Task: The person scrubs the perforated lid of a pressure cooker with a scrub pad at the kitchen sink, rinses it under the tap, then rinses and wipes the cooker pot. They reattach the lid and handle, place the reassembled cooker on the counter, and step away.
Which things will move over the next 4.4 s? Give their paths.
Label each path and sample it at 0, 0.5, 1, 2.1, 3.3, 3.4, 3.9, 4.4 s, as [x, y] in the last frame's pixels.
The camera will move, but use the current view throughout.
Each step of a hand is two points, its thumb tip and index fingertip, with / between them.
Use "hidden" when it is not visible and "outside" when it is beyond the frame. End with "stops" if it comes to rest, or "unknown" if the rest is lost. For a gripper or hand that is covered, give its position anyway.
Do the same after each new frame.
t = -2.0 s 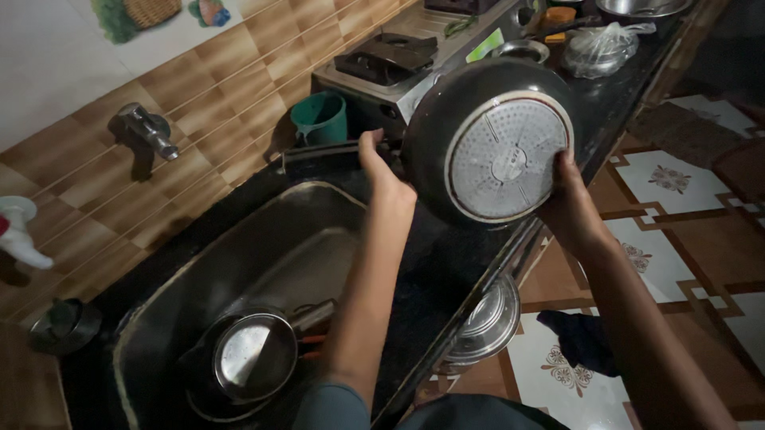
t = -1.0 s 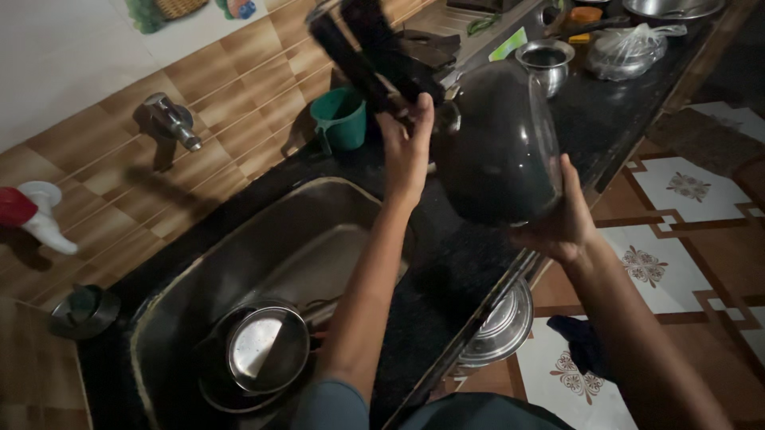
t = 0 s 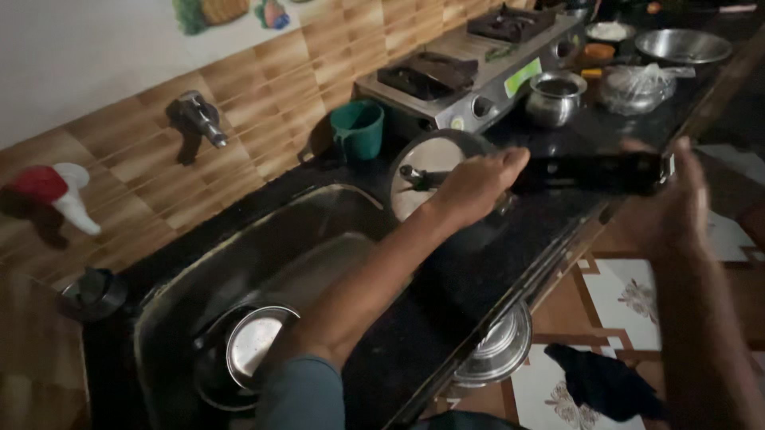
black pressure cooker with steel lid: [447, 185] [449, 183] [625, 200] [749, 341] [549, 166] [531, 164] [515, 148] [515, 149]
left hand: [501, 176]/[519, 156] [532, 211]/[546, 207] [690, 279]/[732, 288] [617, 293]/[623, 298] [494, 183]/[486, 179] [474, 182]/[467, 183] [457, 169]/[464, 183] [466, 172]/[477, 180]
right hand: [676, 140]/[620, 134] [542, 248]/[544, 247] [659, 363]/[664, 353] outside [636, 264]/[627, 240] [618, 249]/[608, 231] [604, 193]/[591, 168] [603, 184]/[586, 156]

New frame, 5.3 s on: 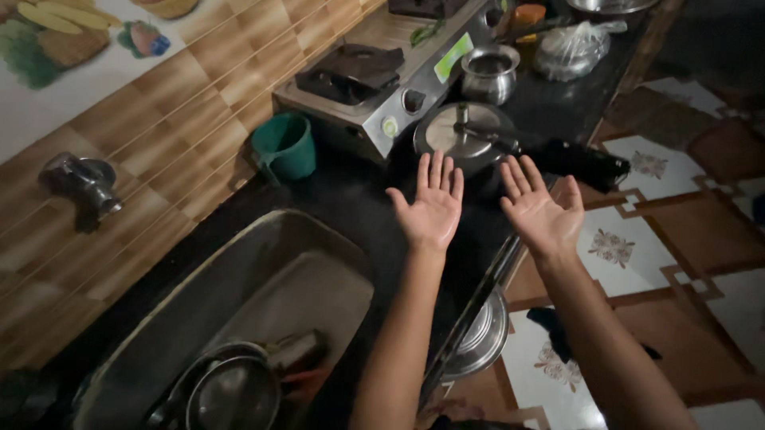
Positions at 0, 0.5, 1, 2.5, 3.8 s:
left hand: [384, 185]/[428, 150] [398, 200]/[444, 169] [483, 222]/[464, 203] [370, 217]/[418, 190] [425, 226]/[397, 183]
right hand: [573, 174]/[523, 152] [589, 207]/[539, 181] [554, 235]/[535, 212] [567, 227]/[512, 217] [457, 243]/[488, 186]

